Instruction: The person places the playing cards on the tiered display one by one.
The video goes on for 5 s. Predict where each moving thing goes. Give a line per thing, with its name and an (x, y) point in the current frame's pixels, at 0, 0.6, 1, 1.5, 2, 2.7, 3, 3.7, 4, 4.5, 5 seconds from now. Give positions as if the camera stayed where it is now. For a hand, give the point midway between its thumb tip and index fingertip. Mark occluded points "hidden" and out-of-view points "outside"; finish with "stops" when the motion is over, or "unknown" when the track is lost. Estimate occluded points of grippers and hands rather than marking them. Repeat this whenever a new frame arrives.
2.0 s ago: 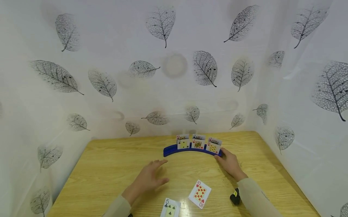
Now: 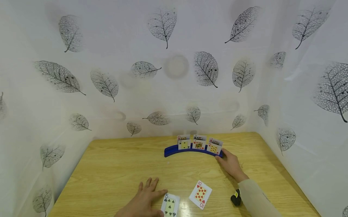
five of clubs playing card: (170, 206) (169, 204) (169, 204) (169, 203) (169, 203) (169, 202) (172, 199) (167, 164) (166, 154) (168, 144) (168, 142)
left hand: (166, 203) (166, 203) (165, 202) (165, 201) (166, 201) (166, 196) (167, 188) (161, 161) (160, 152) (162, 143) (163, 140)

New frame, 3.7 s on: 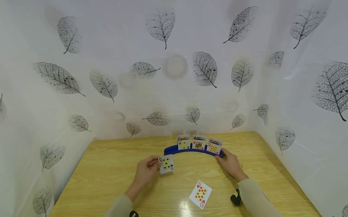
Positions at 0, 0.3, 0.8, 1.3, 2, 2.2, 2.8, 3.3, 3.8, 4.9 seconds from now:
five of clubs playing card: (166, 164) (165, 154) (168, 144) (167, 142) (168, 141) (169, 141) stops
left hand: (161, 161) (160, 153) (162, 143) (163, 141) (164, 141) (165, 141) (165, 140) (166, 141) (166, 142) (177, 154)

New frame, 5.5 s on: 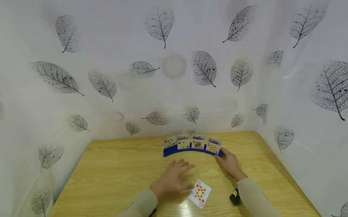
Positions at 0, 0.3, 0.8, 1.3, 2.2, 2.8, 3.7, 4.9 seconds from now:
ten of hearts playing card: (200, 193) (200, 193) (200, 194) (199, 192) (198, 190) (197, 188) (186, 171) (170, 148)
left hand: (195, 176) (198, 182) (199, 187) (199, 187) (198, 187) (196, 185) (182, 167) (166, 148)

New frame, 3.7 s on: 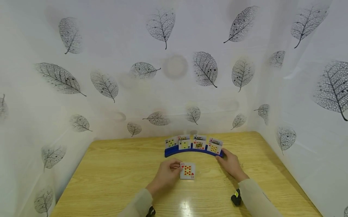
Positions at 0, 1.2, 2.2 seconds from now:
ten of hearts playing card: (188, 171) (171, 148) (171, 149)
left hand: (183, 167) (167, 149) (168, 149)

